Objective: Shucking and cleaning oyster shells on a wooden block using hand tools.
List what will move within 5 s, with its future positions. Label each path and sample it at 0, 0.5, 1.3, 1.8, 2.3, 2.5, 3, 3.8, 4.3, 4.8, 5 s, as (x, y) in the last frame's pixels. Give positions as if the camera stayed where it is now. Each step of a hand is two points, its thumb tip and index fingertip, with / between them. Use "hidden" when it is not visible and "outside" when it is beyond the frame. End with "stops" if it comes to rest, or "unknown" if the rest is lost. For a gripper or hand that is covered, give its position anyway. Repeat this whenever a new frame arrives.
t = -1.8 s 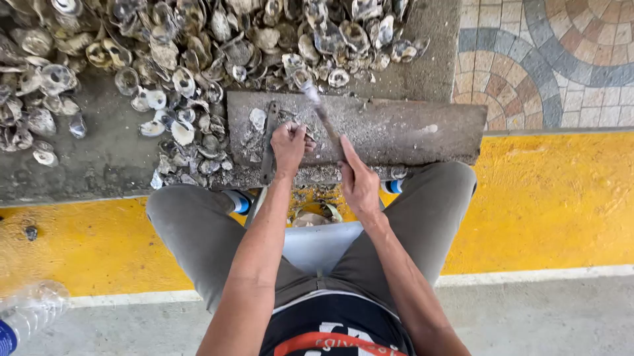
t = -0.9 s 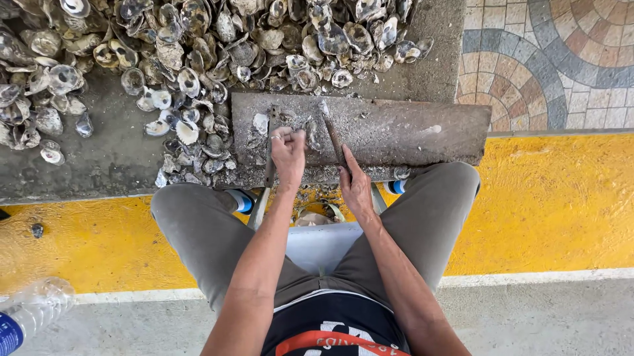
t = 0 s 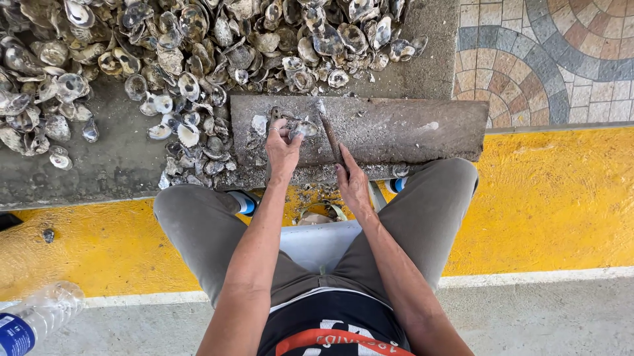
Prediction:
rusty metal striking bar: (332, 139) (338, 138) (332, 142) (334, 146) (339, 150) (346, 141) (344, 173) (354, 167) stops
grey-handled spike punch tool: (271, 143) (271, 143) (271, 143) (271, 143) (271, 143) (271, 143) (271, 143) (271, 143) (274, 156) (266, 157) (288, 167)
grey and white oyster shell: (302, 128) (305, 132) (304, 125) (302, 124) (304, 127) (301, 125) (295, 141) (313, 143) stops
left hand: (301, 134)/(287, 120) (295, 140)/(293, 134) (297, 135)/(294, 129) (294, 136)/(292, 128) (294, 136)/(294, 130) (293, 135)/(291, 127) (287, 145)/(287, 145) (312, 151)/(302, 147) (286, 161)/(266, 157) (269, 162)/(259, 152) (284, 166)/(281, 151)
right hand: (338, 167)/(342, 143) (343, 168)/(349, 143) (343, 168)/(344, 142) (348, 178)/(349, 152) (353, 178)/(353, 154) (354, 176)/(363, 149) (362, 200)/(361, 173) (365, 191)/(367, 170) stops

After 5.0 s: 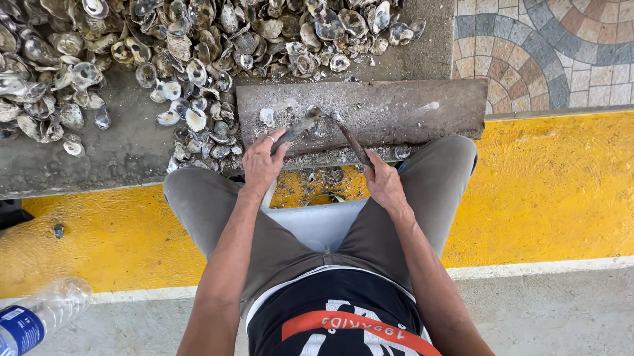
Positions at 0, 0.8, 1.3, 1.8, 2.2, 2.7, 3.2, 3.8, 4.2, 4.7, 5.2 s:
rusty metal striking bar: (355, 145) (356, 146) (356, 144) (357, 141) (358, 131) (330, 112) (331, 112) (334, 80) (332, 81) (323, 98) (355, 115)
grey-handled spike punch tool: (289, 134) (300, 116) (289, 111) (288, 105) (286, 105) (288, 108) (288, 106) (285, 106) (282, 107) (283, 108) (273, 118)
grey and white oyster shell: (315, 125) (315, 125) (315, 125) (315, 125) (315, 125) (315, 125) (315, 125) (315, 125) (315, 125) (315, 125) (314, 103)
left hand: (287, 144)/(284, 129) (293, 126)/(293, 108) (281, 124)/(279, 107) (278, 122)/(275, 102) (276, 125)/(273, 103) (274, 125)/(275, 104) (272, 125)/(277, 104) (272, 123)/(273, 102) (271, 125)/(269, 106) (266, 127)/(270, 105) (274, 128)/(266, 109)
right hand: (366, 167)/(367, 150) (365, 167)/(368, 149) (364, 167)/(367, 148) (365, 166)/(368, 148) (368, 163)/(371, 139) (340, 146)/(342, 117) (346, 147)/(344, 120) (346, 132)/(353, 102) (344, 130)/(351, 101) (333, 138)/(336, 113) (357, 147)/(370, 120)

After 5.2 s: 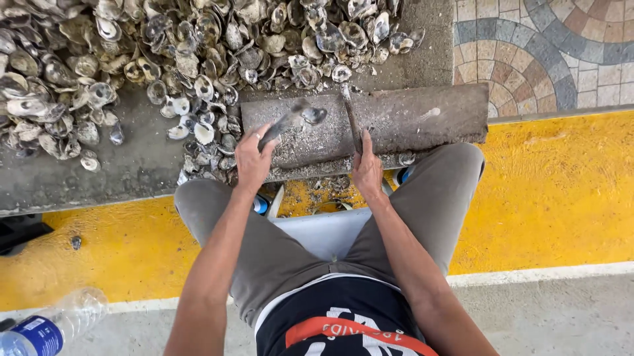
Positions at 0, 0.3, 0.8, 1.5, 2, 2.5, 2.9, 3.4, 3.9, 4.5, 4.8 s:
rusty metal striking bar: (354, 126) (356, 125) (345, 123) (323, 125) (351, 126) stops
grey-handled spike punch tool: (274, 131) (277, 153) (280, 152) (288, 151) (282, 161) (281, 155) (308, 150) (315, 171) (313, 183) (314, 178) (310, 184)
grey and white oyster shell: (314, 115) (271, 100) (278, 105) (284, 102) (287, 113) (307, 115) (308, 109) (288, 129) (291, 142) (292, 135) (269, 153)
left hand: (276, 140)/(269, 122) (270, 148)/(291, 146) (274, 152)/(291, 152) (282, 152)/(299, 154) (277, 161)/(293, 160) (283, 166)/(286, 157) (310, 175)/(297, 155) (301, 157)/(261, 117) (303, 145)/(298, 140) (304, 140)/(292, 125) (281, 161)/(268, 127)
right hand: (358, 156)/(369, 129) (357, 152)/(364, 133) (349, 164)/(357, 137) (336, 169)/(338, 143) (355, 162)/(358, 133) (354, 168)/(358, 136) (309, 158)/(313, 151) (314, 170)/(303, 161) (312, 182)/(306, 176) (315, 178)/(308, 177) (310, 181)/(301, 180)

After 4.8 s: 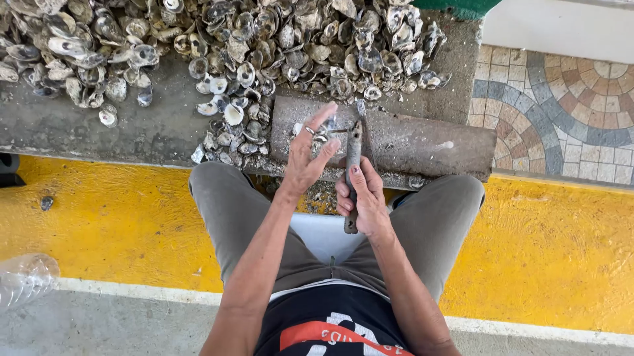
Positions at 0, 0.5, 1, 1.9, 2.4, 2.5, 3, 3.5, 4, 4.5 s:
grey-handled spike punch tool: (353, 170) (348, 156) (351, 183) (338, 146) (338, 151) (337, 150) (339, 146) (350, 128) (360, 124) (375, 123)
grey and white oyster shell: (321, 135) (319, 134) (308, 138) (308, 141) (262, 128) (263, 127) hidden hidden hidden hidden
dark round oyster shell: hidden hidden hidden hidden hidden hidden hidden hidden (389, 50) (352, 88)
left hand: (338, 141)/(333, 110) (322, 119)/(330, 130) (293, 118)/(308, 126) (309, 126)/(308, 135) (257, 115)/(255, 121) (259, 121)/(264, 128) outside (311, 61)/(308, 53) (370, 49)/(386, 35) (348, 84)/(347, 83)
right hand: (355, 167)/(344, 166) (343, 164)/(345, 155) (339, 178)/(343, 170) (341, 161)/(343, 136) (340, 165)/(343, 149) (338, 163)/(342, 147) (340, 158)/(343, 140) (350, 139)/(353, 130) (357, 135)/(362, 128) (373, 132)/(373, 126)

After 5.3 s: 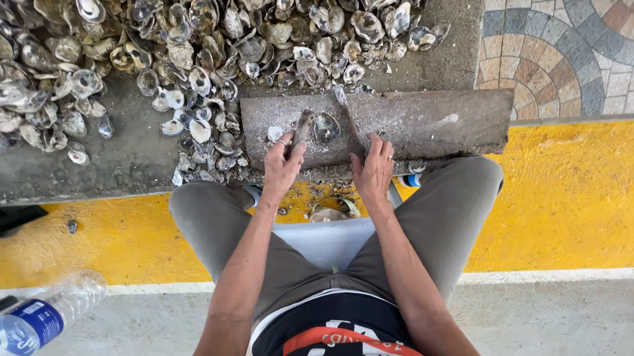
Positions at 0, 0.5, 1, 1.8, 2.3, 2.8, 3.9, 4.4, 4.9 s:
rusty metal striking bar: (354, 127) (356, 130) (347, 127) (337, 140) (345, 129) (359, 132) (346, 137) stops
grey-handled spike punch tool: (298, 137) (302, 130) (307, 129) (309, 135) (310, 130) (340, 148) (343, 160) (365, 153) (351, 149)
dark round oyster shell: (325, 128) (325, 128) (325, 128) (325, 128) (325, 128) (334, 131) (300, 139) (303, 144) (292, 144)
left hand: (302, 145)/(301, 137) (306, 132)/(303, 127) (313, 132)/(305, 124) (313, 137)/(305, 130) (313, 139)/(306, 132) (340, 163)/(329, 139) (321, 145)/(300, 125) (320, 148)/(297, 133) (308, 153)/(281, 128)
right hand: (355, 156)/(370, 134) (368, 155)/(372, 144) (355, 156)/(359, 128) (348, 167)/(340, 141) (352, 155)/(346, 129) (364, 168)/(364, 143) (354, 178)/(343, 163) (363, 172)/(365, 147) (355, 173)/(355, 150)

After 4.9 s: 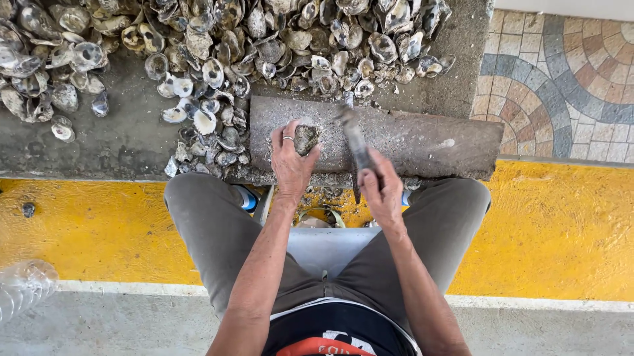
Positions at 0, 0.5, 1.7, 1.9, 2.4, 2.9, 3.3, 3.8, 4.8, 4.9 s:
grey-handled spike punch tool: (360, 151) (340, 136) (333, 132) stops
dark round oyster shell: (305, 138) (301, 140) (314, 141) (309, 139) (316, 165) hidden hidden hidden hidden hidden
white oyster shell with dark spot: hidden hidden hidden hidden hidden hidden hidden outside (313, 105) (312, 120)
left hand: (321, 148)/(299, 120) (318, 149)/(294, 120) (327, 156)/(319, 125) (327, 154)/(313, 123) (316, 164)/(316, 160) (3, 36)/(25, 39) (268, 25)/(270, 22) outside (305, 114)/(308, 110) (304, 131)/(308, 125)
right hand: (366, 172)/(370, 150) (353, 158)/(351, 136) (360, 126)/(355, 119) (343, 143)/(345, 120) (341, 157)/(341, 154) (365, 160)/(364, 152) (354, 162)/(367, 148) (356, 157)/(368, 143) (357, 155)/(368, 146) (358, 155)/(369, 148)

